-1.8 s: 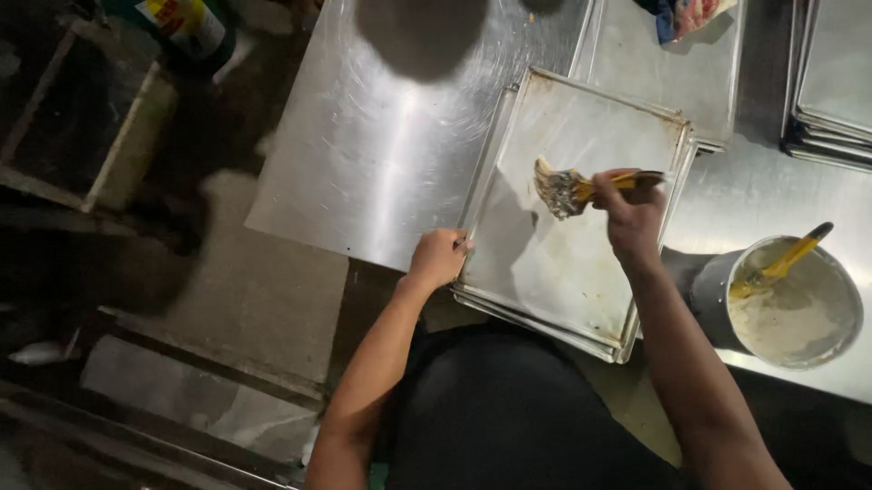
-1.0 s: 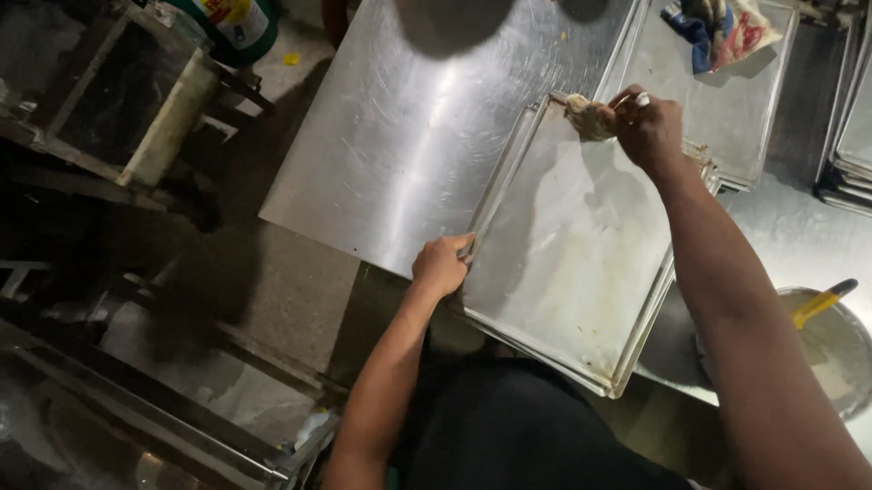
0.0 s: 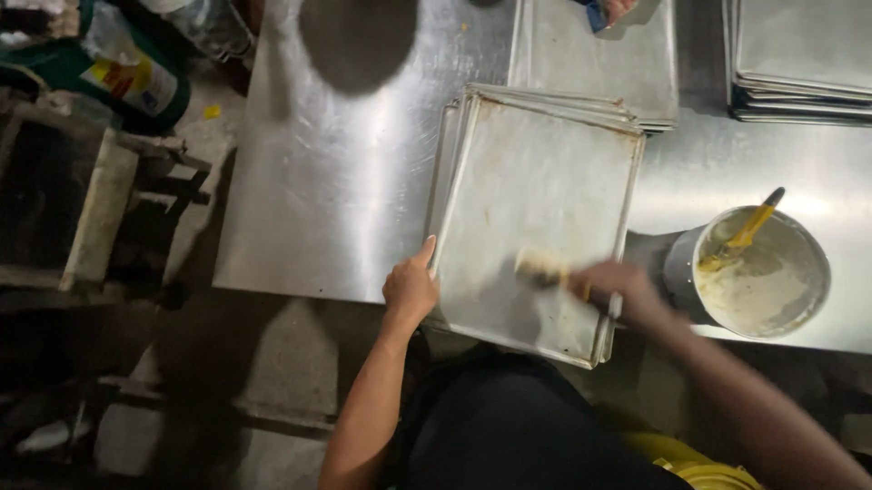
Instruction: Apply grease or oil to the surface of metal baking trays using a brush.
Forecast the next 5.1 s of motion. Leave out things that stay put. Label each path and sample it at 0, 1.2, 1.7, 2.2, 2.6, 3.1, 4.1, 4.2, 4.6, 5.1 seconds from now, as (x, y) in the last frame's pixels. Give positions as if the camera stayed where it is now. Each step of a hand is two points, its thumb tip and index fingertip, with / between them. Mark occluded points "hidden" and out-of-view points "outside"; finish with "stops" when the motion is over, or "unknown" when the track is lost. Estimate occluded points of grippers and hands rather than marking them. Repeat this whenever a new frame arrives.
yellow-handled grease brush: (570, 280) (532, 261) (537, 255) (577, 205) (581, 195) (574, 187) (579, 200) (580, 203) (590, 222) (645, 230)
metal baking tray: (535, 227) (416, 204) (327, 203) (310, 219) stops
left hand: (432, 274)/(432, 237) (309, 233)/(318, 221) (249, 243)/(249, 228) (406, 232)/(409, 209) (560, 235)/(559, 164) (538, 226)/(556, 163) (489, 185)/(548, 160) (493, 188)/(545, 166) (492, 207)/(550, 203) (534, 241)/(509, 199)
right hand: (578, 291)/(574, 287) (533, 260)/(539, 255) (544, 248)/(550, 251) (567, 213)/(593, 208) (562, 191)/(594, 192) (565, 196)/(590, 188) (558, 209)/(581, 192) (558, 215)/(580, 196) (565, 225)/(583, 218) (626, 222)/(645, 228)

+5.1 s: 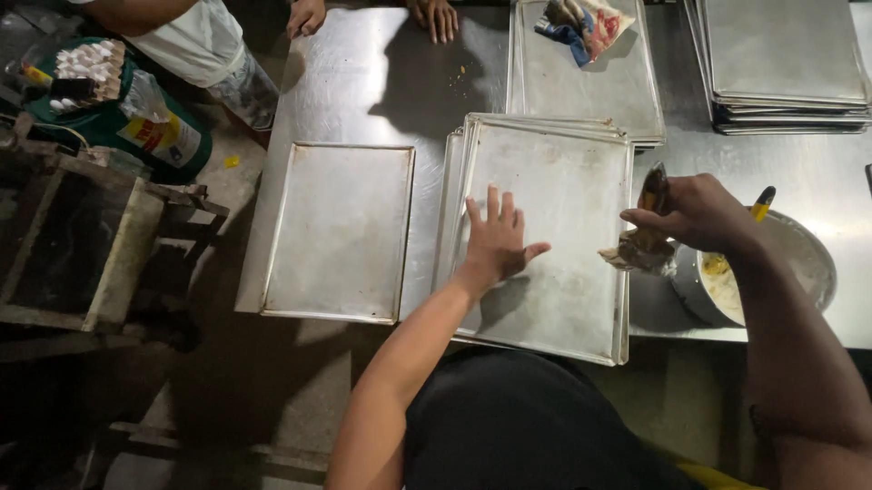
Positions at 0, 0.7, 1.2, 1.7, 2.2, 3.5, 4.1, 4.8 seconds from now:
yellow-handled grease brush: (649, 225) (660, 208) (628, 255) (605, 256) (733, 255) (527, 241) (536, 121) (599, 135)
metal baking tray: (545, 238) (545, 238) (545, 238) (545, 238) (545, 238) (538, 230) (530, 241) (528, 231)
left hand: (546, 245)/(519, 208) (513, 313)/(484, 266) (458, 272)/(424, 255) (466, 281)/(425, 264) (444, 283)/(437, 276) (445, 265)/(425, 244) (436, 273)/(438, 246) (436, 266)/(436, 243)
right hand: (630, 218)/(649, 224) (660, 193)/(670, 194) (651, 238)/(648, 246) (622, 237)/(619, 242) (753, 241)/(765, 241) (521, 241)/(528, 241) (531, 115)/(539, 112) (597, 135)/(605, 128)

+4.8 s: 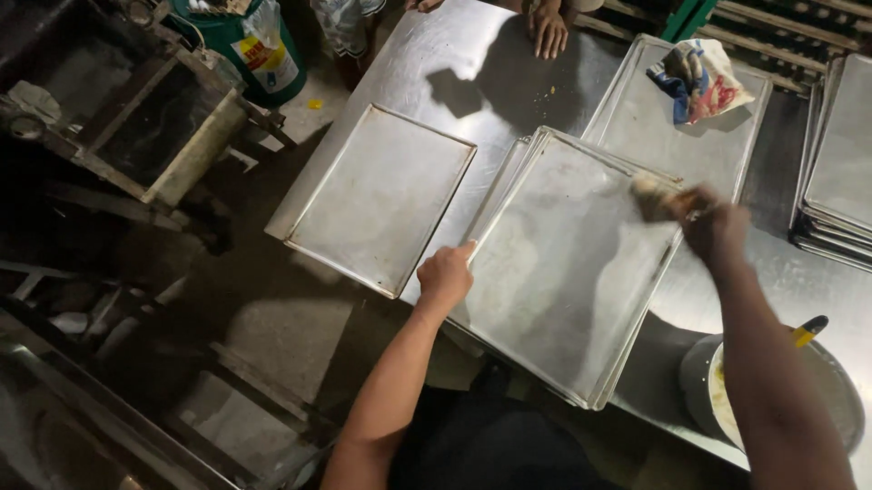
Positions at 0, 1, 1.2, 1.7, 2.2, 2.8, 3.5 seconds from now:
yellow-handled grease brush: (674, 204) (604, 246) (577, 289) (575, 293) (567, 315) (575, 331) (815, 404)
metal baking tray: (567, 265) (559, 263) (557, 250) (433, 200) (393, 202) (358, 189) (358, 189)
left hand: (465, 264)/(474, 243) (459, 263)/(452, 242) (456, 245)/(450, 237) (343, 200)/(350, 206) (316, 215)/(322, 215) (395, 223)/(383, 225) (433, 264)/(429, 249)
right hand: (672, 203)/(683, 200) (620, 252)/(622, 244) (574, 294)/(578, 291) (578, 285)/(586, 291) (574, 308)/(580, 314) (580, 330)/(583, 335) (821, 391)/(829, 401)

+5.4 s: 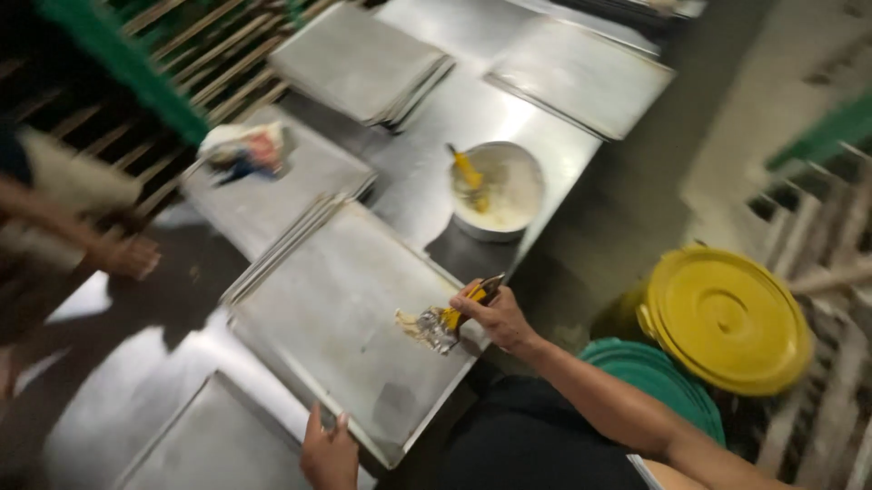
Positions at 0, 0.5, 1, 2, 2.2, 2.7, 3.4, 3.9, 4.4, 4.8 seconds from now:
yellow-handled grease brush: (452, 314) (471, 328) (446, 296) (309, 277) (426, 372) (383, 284) (367, 279) (424, 372) (457, 385) (542, 251)
metal baking tray: (357, 331) (364, 332) (380, 333) (382, 337) (373, 344) (368, 335) (373, 332) (318, 407) outside outside
left hand: (345, 420)/(317, 407) (343, 426)/(325, 402) (353, 419)/(333, 407) (369, 422)/(346, 403) (366, 424)/(342, 407) (360, 427)/(337, 408) (356, 428)/(344, 419) outside outside outside
right hand: (457, 301)/(458, 302) (472, 313)/(476, 316) (443, 279)/(446, 281) (312, 280)/(321, 284) (428, 364)/(430, 361) (389, 268)/(390, 272) (370, 265)/(373, 266) (418, 371)/(420, 362) (453, 379)/(458, 374) (532, 244)/(548, 239)

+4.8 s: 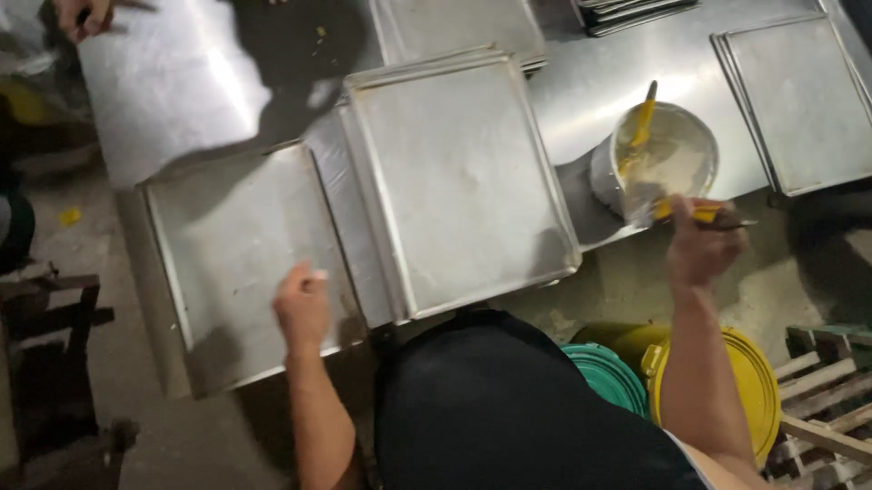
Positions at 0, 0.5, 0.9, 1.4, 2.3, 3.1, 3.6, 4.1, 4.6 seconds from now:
yellow-handled grease brush: (679, 210) (703, 153) (709, 155) (681, 157) (471, 255) (476, 262) (500, 145) (532, 95) (479, 208)
metal baking tray: (461, 184) (461, 184) (461, 184) (461, 184) (476, 191) (465, 190) (472, 170) (482, 173) (444, 186)
left hand: (318, 275)/(305, 261) (396, 252)/(379, 247) (394, 252)/(380, 246) (393, 253)/(383, 254) (400, 245)/(380, 227) (388, 252)/(374, 220) (397, 245)/(381, 215) (393, 250)/(381, 216) (344, 238)/(346, 237)
right hand: (678, 197)/(692, 202) (692, 141)/(710, 155) (726, 139)/(745, 148) (677, 157)/(682, 153) (480, 252)/(477, 249) (486, 227)/(476, 225) (528, 112)/(507, 140) (538, 79)/(536, 83) (480, 207)/(485, 199)

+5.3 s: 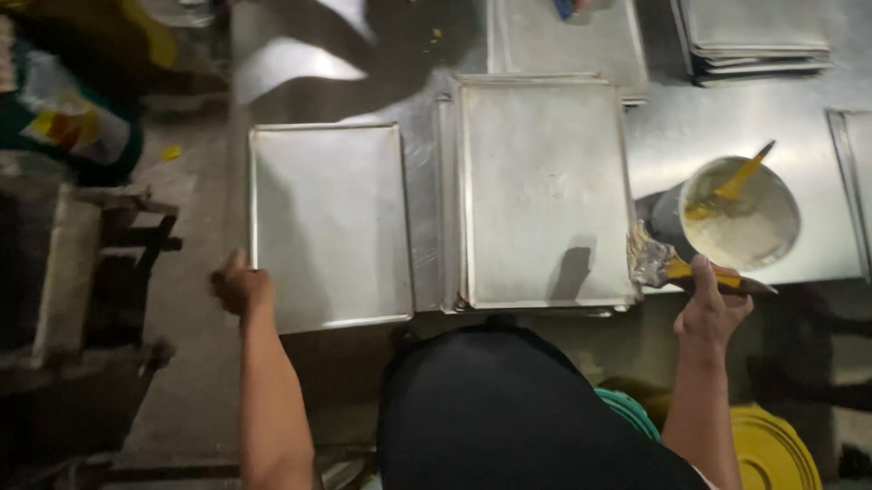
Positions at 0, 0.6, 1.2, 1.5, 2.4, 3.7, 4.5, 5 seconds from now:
yellow-handled grease brush: (688, 272) (797, 236) (746, 231) (719, 203) (620, 187) (524, 260) (599, 293) (575, 120)
left hand: (249, 269)/(243, 256) (455, 251)/(444, 228) (462, 253)/(445, 232) (462, 251)/(438, 227) (451, 223)/(448, 222) (442, 233)/(444, 194) (442, 237)/(443, 194) (436, 233)/(435, 191)
right hand: (706, 259)/(711, 263) (798, 223)/(809, 232) (742, 215)/(751, 220) (737, 187)/(743, 187) (641, 169)/(638, 175) (524, 245)/(523, 240) (611, 292)/(609, 283) (592, 120)/(587, 117)

